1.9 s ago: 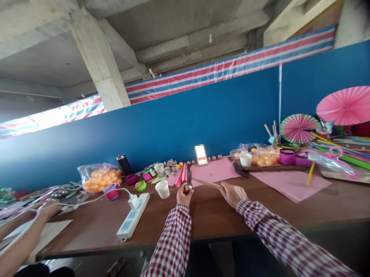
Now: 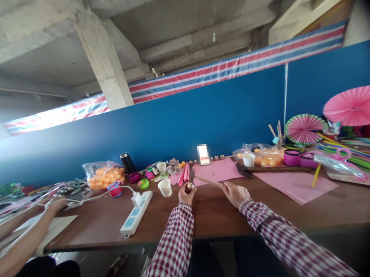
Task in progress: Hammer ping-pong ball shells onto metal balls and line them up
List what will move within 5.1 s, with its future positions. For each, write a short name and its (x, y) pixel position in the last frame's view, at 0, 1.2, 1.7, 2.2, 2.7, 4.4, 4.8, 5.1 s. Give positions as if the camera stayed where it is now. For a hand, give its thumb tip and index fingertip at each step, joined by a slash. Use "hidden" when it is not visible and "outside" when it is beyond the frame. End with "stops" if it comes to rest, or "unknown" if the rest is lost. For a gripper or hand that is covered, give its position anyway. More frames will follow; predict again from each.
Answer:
small hammer with light wooden handle: (212, 182) (211, 184) (211, 182) (212, 183) (211, 184) (230, 173) stops
metal ball with ping-pong shell piece: (190, 186) (190, 187) (189, 187) (188, 186) (189, 187) (209, 180) stops
left hand: (195, 188)/(190, 183) (195, 188)/(190, 183) (195, 187)/(190, 184) (193, 188)/(187, 182) (194, 188)/(190, 183) (211, 182)/(209, 176) stops
right hand: (223, 186)/(227, 189) (223, 187)/(227, 190) (223, 186)/(227, 190) (222, 187)/(227, 191) (223, 187)/(227, 191) (217, 172)/(215, 172) stops

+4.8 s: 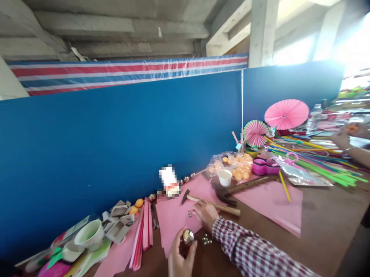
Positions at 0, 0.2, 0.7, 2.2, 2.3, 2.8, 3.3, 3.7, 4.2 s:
metal ball with ping-pong shell piece: (188, 237) (187, 235) (184, 235) (185, 229) (187, 226) stops
left hand: (193, 240)/(185, 227) (192, 239)/(184, 227) (189, 238)/(180, 227) (191, 232)/(182, 219) (193, 229)/(183, 216) (193, 228)/(184, 217) (195, 228)/(187, 217) stops
right hand: (194, 209)/(194, 211) (193, 209)/(193, 212) (195, 210)/(193, 214) (198, 218)/(197, 219) (198, 218)/(198, 219) (196, 215)/(194, 217) (195, 221)/(195, 223) (195, 222)/(195, 226) (195, 224)/(196, 227)

